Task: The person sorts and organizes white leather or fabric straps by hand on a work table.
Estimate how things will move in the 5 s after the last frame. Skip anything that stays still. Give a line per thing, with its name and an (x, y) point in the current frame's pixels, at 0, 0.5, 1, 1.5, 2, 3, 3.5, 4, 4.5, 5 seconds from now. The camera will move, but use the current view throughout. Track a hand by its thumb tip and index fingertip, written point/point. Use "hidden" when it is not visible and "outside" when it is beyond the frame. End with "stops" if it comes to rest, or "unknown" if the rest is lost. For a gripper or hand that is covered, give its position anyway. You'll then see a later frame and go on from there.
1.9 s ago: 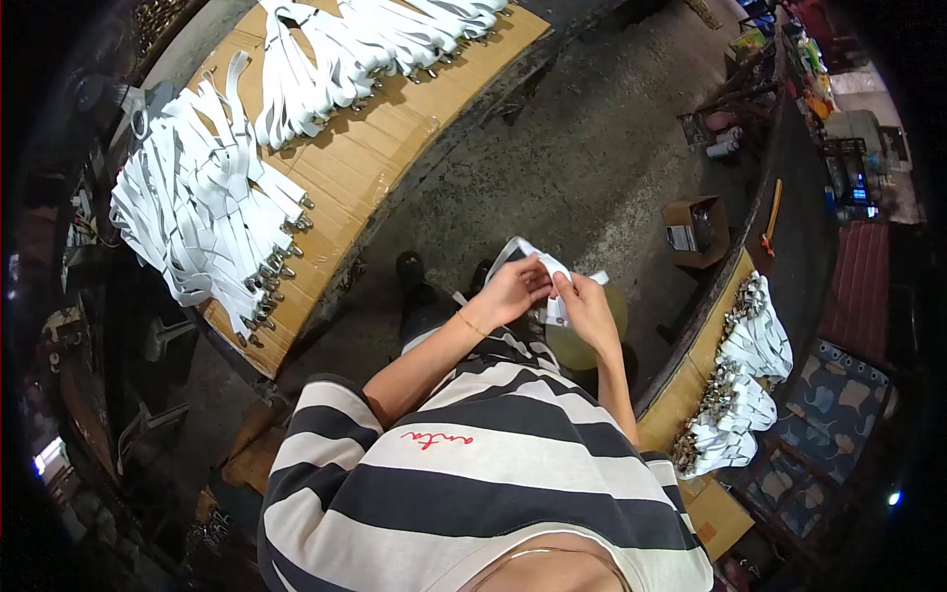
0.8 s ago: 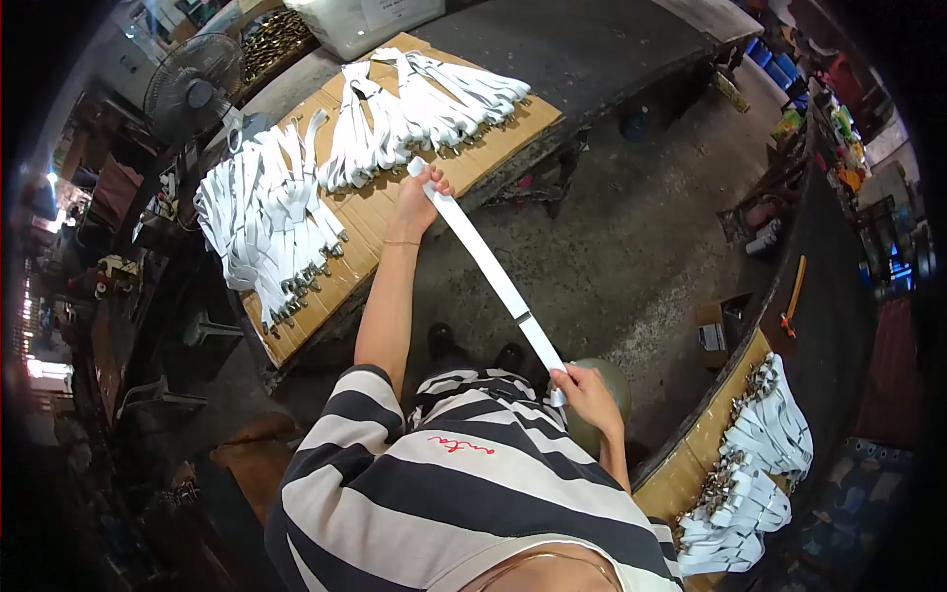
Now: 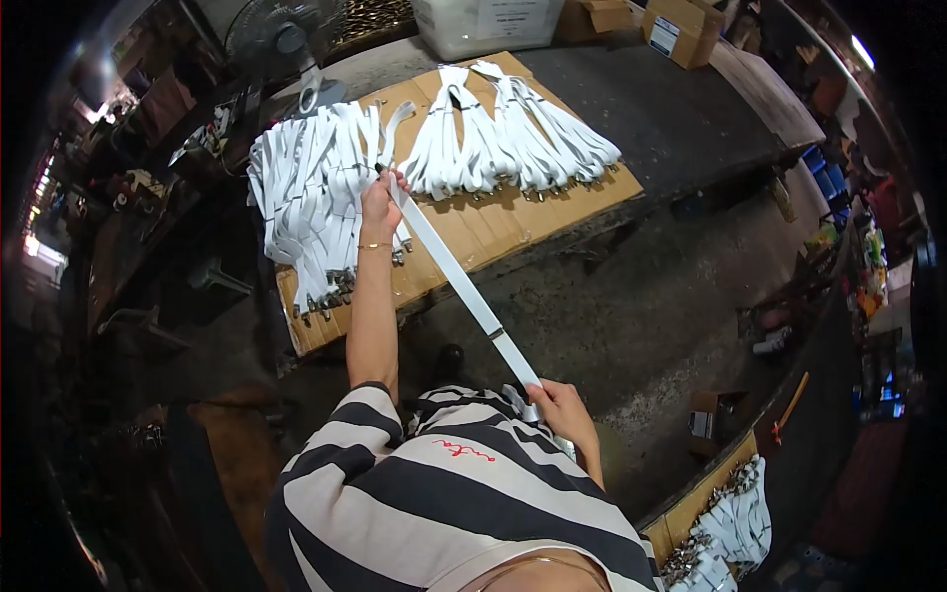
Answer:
white suspenders with metal clips: (481, 314) (392, 269) (369, 256) (402, 256) (441, 288) (390, 443) (508, 359) (524, 384) (540, 370) (447, 334)
left hand: (383, 167)/(394, 171) (285, 154)/(295, 157) (258, 157)/(270, 160) (307, 142)/(318, 147) (391, 170)/(392, 174) (273, 75)/(267, 77) (343, 102)/(345, 104) (402, 256)/(414, 264) (394, 234)/(409, 233) (278, 171)/(292, 174)
right hand: (532, 386)/(534, 401) (451, 327)/(465, 339) (436, 301)/(437, 305) (467, 313)/(469, 320) (506, 357)/(512, 371) outside (653, 534)/(677, 544) (594, 434)/(592, 450) (595, 412)/(597, 425) (546, 418)/(555, 425)

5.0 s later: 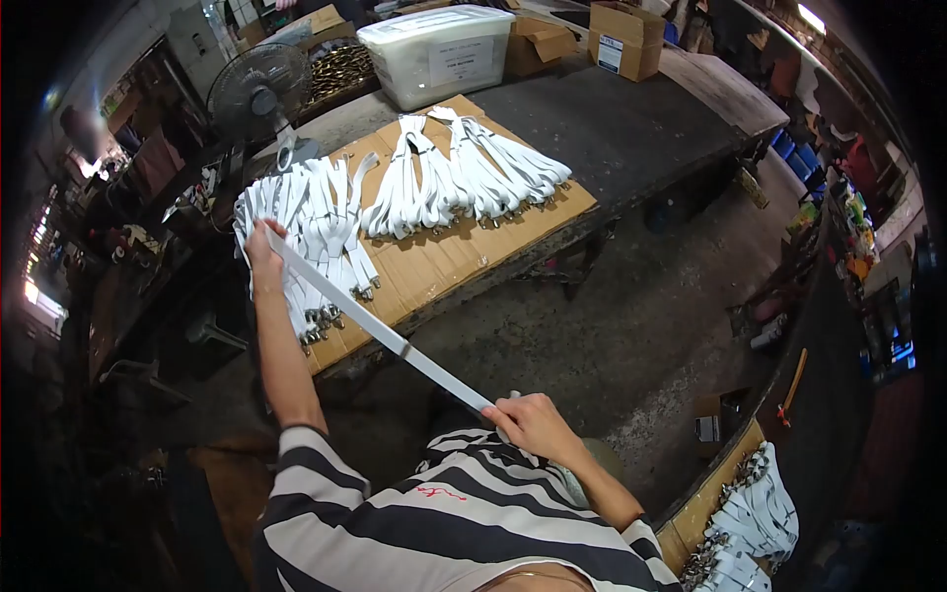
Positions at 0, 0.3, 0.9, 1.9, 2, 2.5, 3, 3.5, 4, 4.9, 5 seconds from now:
white suspenders with metal clips: (400, 346) (407, 386) (466, 389) (617, 354) (639, 339) (677, 306) (627, 202) (542, 75) (508, 44) (471, 110) (468, 114)
left hand: (254, 218)/(266, 221) (203, 192)/(207, 193) (277, 188)/(286, 195) (434, 362)/(440, 372) (468, 330)/(472, 336) (696, 270)/(705, 268) (617, 280)/(625, 255) (542, 232)/(545, 230) (498, 199)/(510, 205) (524, 157)/(540, 162) (520, 158)/(535, 162)
right hand: (492, 412)/(507, 422) (592, 513)/(630, 513) (629, 521)/(662, 529) (707, 331)/(706, 323) (704, 307)/(700, 299) (693, 233)/(688, 195) (644, 50)/(655, 50) outside outside (437, 81)/(441, 80) (436, 90)/(441, 89)

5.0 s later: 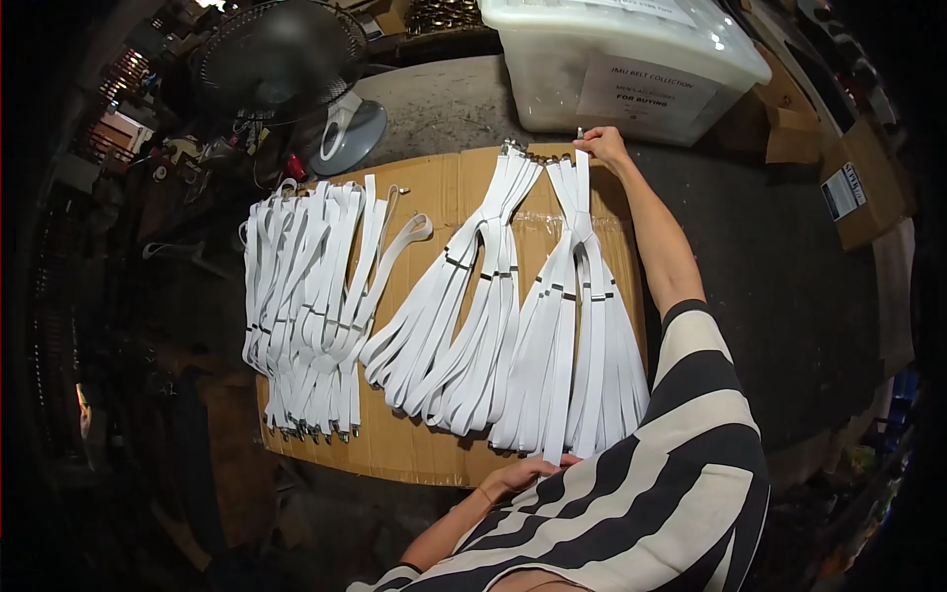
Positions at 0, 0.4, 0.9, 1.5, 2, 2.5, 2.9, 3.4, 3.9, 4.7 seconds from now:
white suspenders with metal clips: (580, 274) (573, 265) (575, 265) (579, 261) (578, 261) (574, 264) (569, 276) (570, 277) (569, 297) (578, 287)
left hand: (558, 472)/(584, 467) (562, 455)/(582, 434) (567, 443)/(575, 438) (552, 458)/(569, 454) (548, 445)/(569, 449) (547, 437)/(555, 428) (560, 435)/(566, 421) (543, 438)/(543, 430) (541, 439)/(522, 450) (582, 266)/(566, 232)
right hand: (575, 143)/(584, 142) (565, 156)/(572, 155) (574, 151)/(577, 150) (577, 141)/(579, 143) (573, 147)/(578, 149) (575, 153)/(582, 155) (579, 233)/(585, 224) (591, 245)/(588, 233) (590, 265)/(595, 240) (595, 267)/(605, 244)

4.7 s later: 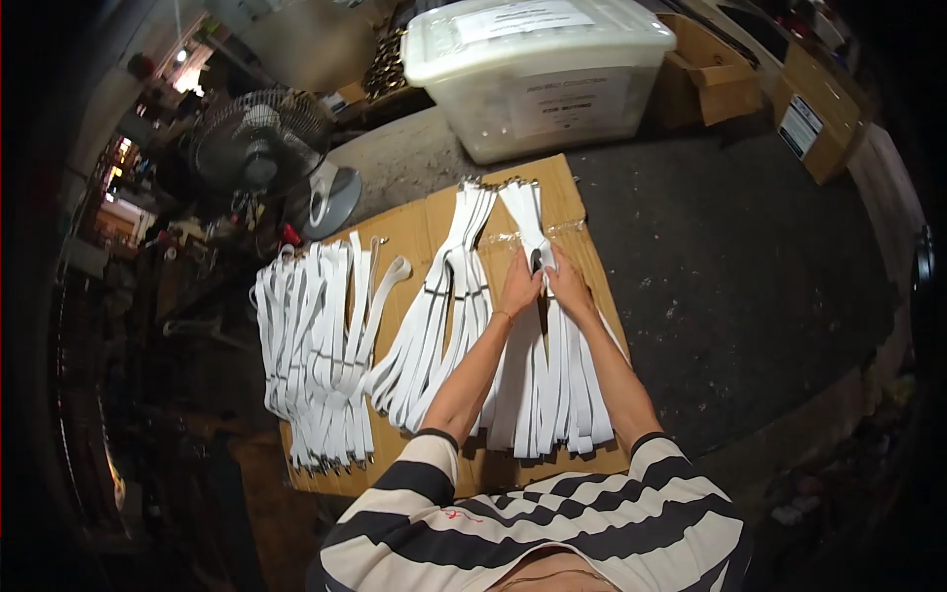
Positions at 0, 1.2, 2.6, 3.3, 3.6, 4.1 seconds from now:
left hand: (539, 269)/(519, 243) (352, 401)/(352, 396) (364, 426)/(363, 415) (361, 402)/(352, 385) (365, 395)/(360, 379) (357, 407)/(349, 392)
right hand: (549, 267)/(555, 244) (454, 434)/(459, 423) (401, 439)/(408, 433) (413, 412)/(420, 409) (418, 413)/(427, 408) (411, 395)/(419, 388)

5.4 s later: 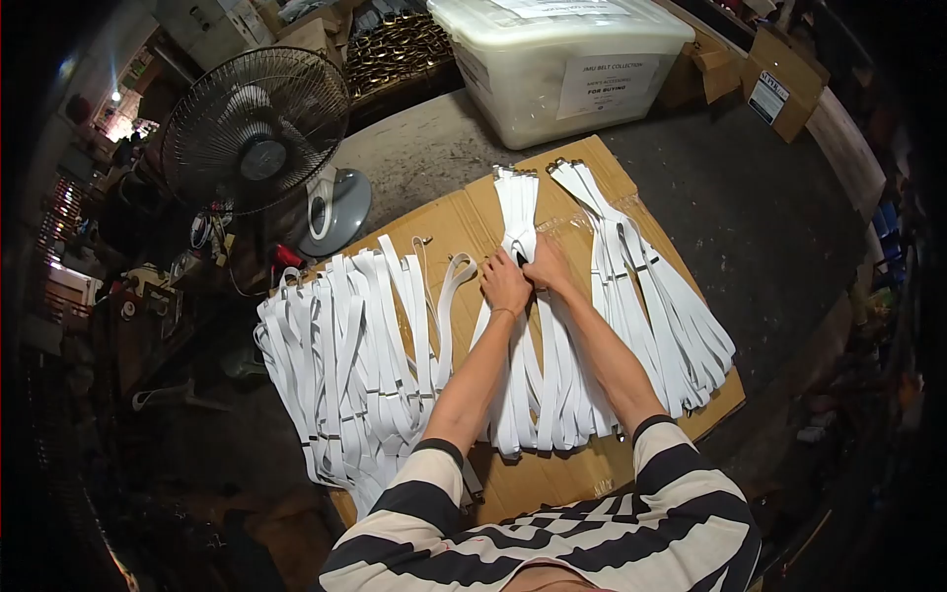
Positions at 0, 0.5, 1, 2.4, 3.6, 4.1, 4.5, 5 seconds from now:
white suspenders with metal clips: hidden hidden (438, 428) (434, 423) (373, 383) (256, 347) (239, 458) outside
white suspenders with metal clips: (441, 377) (441, 377) (445, 378) (351, 408) (284, 493) (287, 485) (199, 424) (374, 472)
left hand: (521, 273)/(500, 250) (504, 336)/(486, 308) (485, 491)/(480, 485) (332, 460)/(334, 460) outside/(238, 552) (256, 588)/(239, 545) (157, 555)/(143, 514) (368, 521)/(366, 508)
right hand: (529, 267)/(540, 239) (547, 272)/(571, 238) (458, 415)/(457, 409) (424, 445)/(445, 423) (346, 365)/(355, 360) (124, 232)/(130, 248) (33, 363)/(42, 367) outside

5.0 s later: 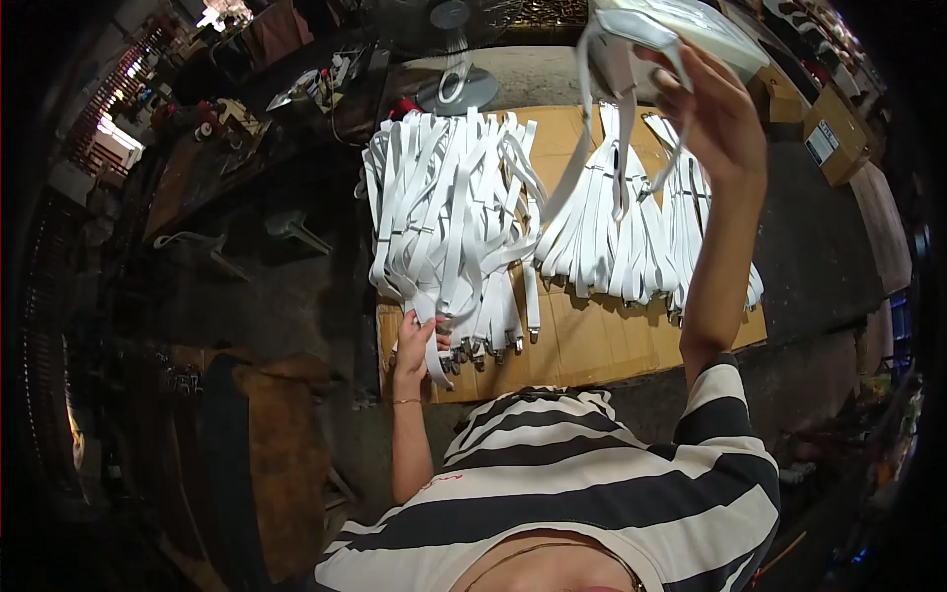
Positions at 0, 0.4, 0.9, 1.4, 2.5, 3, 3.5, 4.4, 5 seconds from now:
white suspenders with metal clips: (621, 67) (725, 192) (684, 279) (686, 276) (667, 276) (651, 277) (636, 287) (634, 294) (595, 286)
white suspenders with metal clips: (429, 303) (442, 307) (476, 247) (477, 217) (458, 218) (452, 213) (422, 172) (520, 172) (472, 172)
left hand: (430, 318)/(430, 308) (438, 337)/(421, 338) (522, 250)/(521, 242) (489, 198)/(480, 194) (492, 231)/(476, 213) (465, 220)/(457, 214) (435, 161)/(428, 153) (556, 203)/(556, 197) (463, 156)/(456, 147)
right hand: (702, 59)/(661, 32) (804, 234)/(750, 160) (748, 309)/(714, 250) (741, 303)/(713, 254) (718, 303)/(688, 260) (705, 300)/(672, 259) (689, 307)/(657, 270) (686, 316)/(658, 280) (646, 297)/(614, 269)

